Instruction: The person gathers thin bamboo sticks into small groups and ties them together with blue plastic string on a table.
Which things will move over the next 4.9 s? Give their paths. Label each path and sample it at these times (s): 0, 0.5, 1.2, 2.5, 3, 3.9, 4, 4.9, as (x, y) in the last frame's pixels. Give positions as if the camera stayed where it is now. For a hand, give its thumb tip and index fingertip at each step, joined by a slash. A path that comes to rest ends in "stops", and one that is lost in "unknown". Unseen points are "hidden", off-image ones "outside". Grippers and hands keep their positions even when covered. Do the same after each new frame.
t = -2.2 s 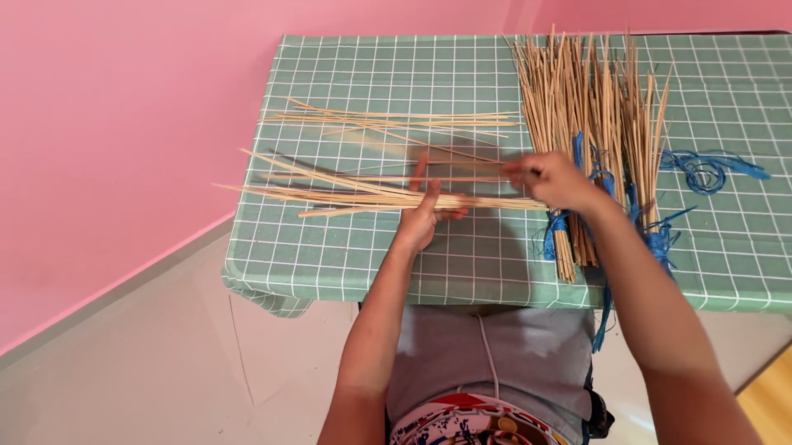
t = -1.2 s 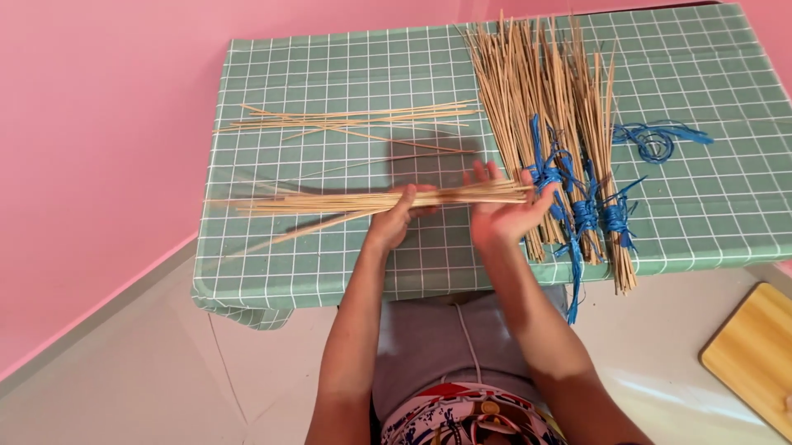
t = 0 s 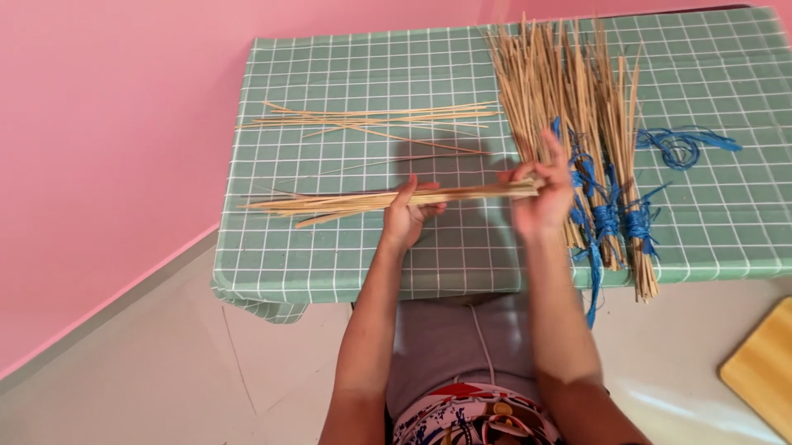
bundle of thin bamboo sticks: (394, 199) (392, 198) (388, 199) (384, 198) (384, 196) (375, 200) (376, 199) (388, 198)
few thin bamboo sticks: (384, 135) (386, 135) (432, 159) (415, 176) hidden hidden hidden hidden
right hand: (544, 166)/(546, 132) (472, 159)/(472, 143) (549, 148)/(540, 146) (535, 175)/(523, 170) (558, 168)/(580, 149) (519, 175)/(515, 165) (520, 169)/(513, 159) (475, 146)/(475, 143)

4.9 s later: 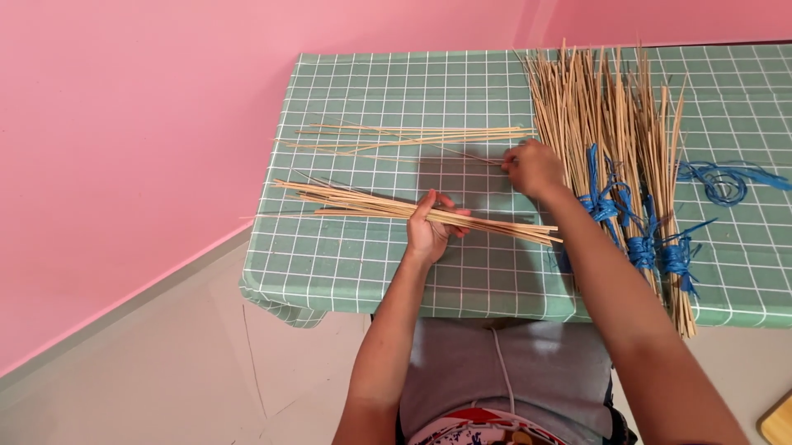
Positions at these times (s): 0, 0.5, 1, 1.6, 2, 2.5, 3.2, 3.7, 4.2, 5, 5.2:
bundle of thin bamboo sticks: (415, 213) (413, 212) (407, 211) (407, 213) (404, 218) (400, 225) (405, 217) (410, 217) stops
pair of thin bamboo sticks: (402, 156) (438, 155) (475, 180) (443, 202) (447, 199) (441, 200) hidden hidden hidden hidden hidden
left hand: (429, 191)/(447, 202) (430, 189)/(458, 187) (428, 188)/(453, 177) (436, 192)/(452, 183) (455, 208)/(462, 192) (466, 219)/(470, 204) (443, 203)/(459, 207) (443, 199)/(460, 204) (445, 204)/(458, 210) (445, 204)/(453, 213) (444, 204)/(452, 214)
right hand: (506, 167)/(506, 164) (564, 158)/(554, 157) (607, 175)/(598, 174) (554, 208)/(545, 207) (566, 203)/(559, 202) (579, 210)/(577, 208) (553, 208)/(552, 201) (591, 206)/(586, 190) (610, 232)/(556, 196) (506, 140)/(505, 113) (506, 158)/(488, 122)

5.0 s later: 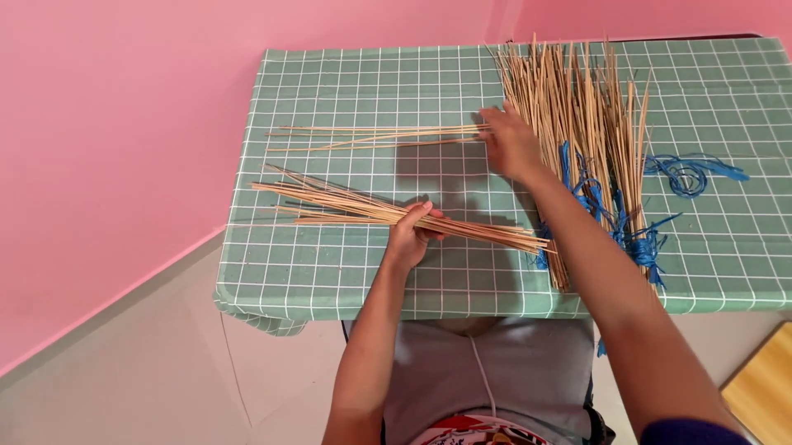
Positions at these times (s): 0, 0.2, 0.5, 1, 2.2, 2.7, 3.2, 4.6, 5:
bundle of thin bamboo sticks: (396, 216) (395, 217) (395, 215) (398, 212) (378, 215) (379, 216) (393, 220) stops
small bunch of loose bamboo sticks: (381, 135) (380, 136) (381, 136) (392, 132) (386, 164) hidden hidden hidden hidden
left hand: (426, 203)/(435, 211) (425, 203)/(434, 213) (427, 202)/(435, 210) (424, 197)/(434, 205) (424, 195)/(436, 184) (418, 192)/(430, 197) (432, 207)/(443, 207) (441, 212)/(452, 209) (428, 204)/(443, 204)
right hand: (484, 136)/(482, 110) (485, 154)/(466, 118) (478, 160)/(463, 146) (469, 174)/(471, 171) (491, 197)/(480, 189) (499, 206)/(519, 171) (579, 217)/(523, 169) (567, 220)/(524, 211) (549, 207)/(521, 196)

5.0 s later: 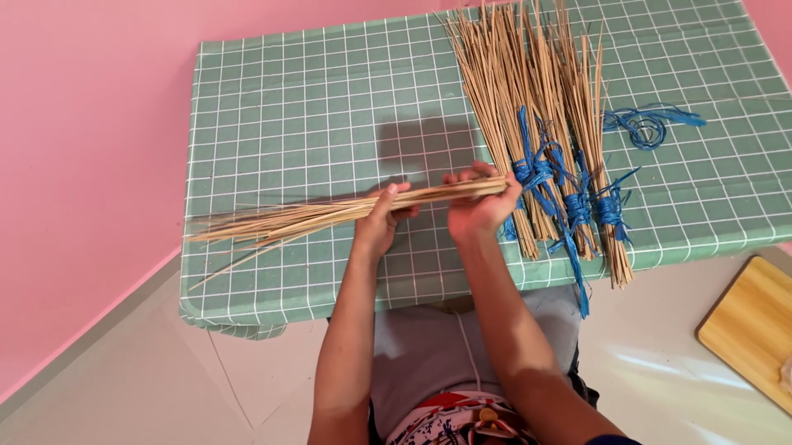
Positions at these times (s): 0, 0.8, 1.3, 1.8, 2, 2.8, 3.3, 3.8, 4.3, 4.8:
bundle of thin bamboo sticks: (353, 209) (344, 209) (349, 205) (350, 210) (349, 207) (335, 209) (306, 223) (313, 225) (344, 216) (297, 231)
blue plastic string: (648, 125) (648, 125) (648, 125) (648, 125) (648, 125) (648, 125) (637, 127) (603, 90) (495, 173) (469, 141)
left hand: (391, 188)/(408, 186) (393, 185)/(407, 185) (389, 178)/(403, 178) (397, 186)/(409, 188) (396, 187)/(408, 185) (378, 182)/(395, 186) (372, 190)/(392, 192) (394, 203)/(415, 212) (436, 199)/(451, 210) (378, 207)/(397, 221)
right hand: (512, 175)/(483, 168) (476, 173)/(469, 173) (534, 166)/(535, 157) (532, 161)/(501, 145) (527, 160)/(500, 147) (575, 159)/(566, 142) (636, 140)/(655, 138) (616, 91)/(614, 91) (466, 175)/(450, 168) (508, 112)/(514, 102)

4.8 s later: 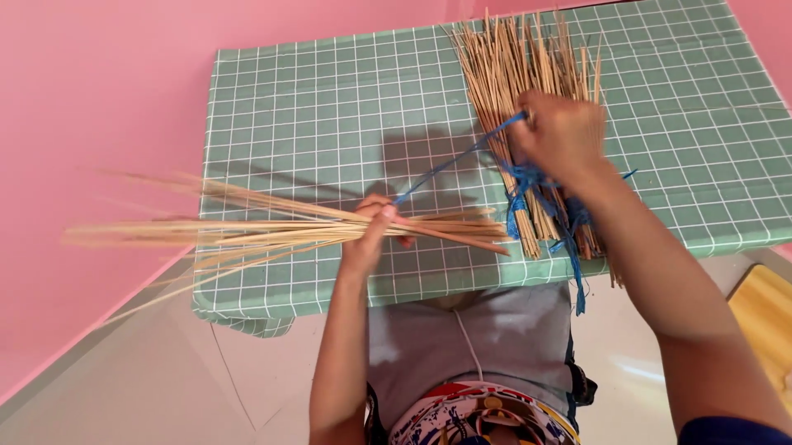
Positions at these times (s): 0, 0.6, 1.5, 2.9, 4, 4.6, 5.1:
bundle of thin bamboo sticks: (309, 230) (246, 251) (390, 208) (395, 223) (400, 226) (395, 222) (389, 232)
blue plastic string: (476, 146) (578, 101) (472, 196) (475, 197) (490, 223) (490, 201) (489, 207)
blue plastic string: hidden (368, 177) (390, 169) stops
left hand: (388, 208)/(405, 223) (293, 214)/(314, 219) (414, 185)/(429, 188) (428, 203)/(447, 211) (438, 206)/(460, 206) (429, 192)/(449, 195) (451, 206)/(456, 203)
right hand: (513, 119)/(519, 109) (602, 91)/(593, 81) (477, 168)/(499, 162) (482, 178)/(472, 175) (490, 202)/(483, 210) (501, 216)/(481, 199) (492, 172)/(480, 197)

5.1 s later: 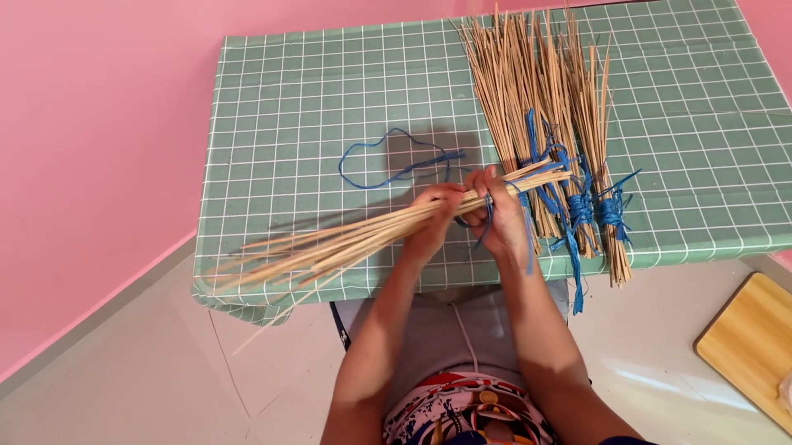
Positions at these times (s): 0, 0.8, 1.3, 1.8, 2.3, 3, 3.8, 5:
bundle of thin bamboo sticks: (390, 224) (394, 200) (398, 203) (401, 209) (409, 209) (407, 204) (354, 200) (364, 202)
blue plastic string: (491, 201) (485, 184) (474, 188) (486, 202) (479, 213) (474, 212) (459, 195) (473, 193)
left hand: (453, 199)/(458, 197) (439, 180)/(438, 181) (445, 186)/(443, 185) (464, 198)/(460, 194) (458, 197)/(459, 195) (452, 189)/(461, 191) (438, 179)/(437, 168) (432, 178)/(438, 175)
right hand: (495, 166)/(482, 192) (485, 194)/(473, 171) (492, 193)/(491, 160) (491, 199)/(490, 191) (486, 189)/(492, 147) (484, 184)/(481, 149) (497, 181)/(457, 173) (492, 191)/(476, 205)

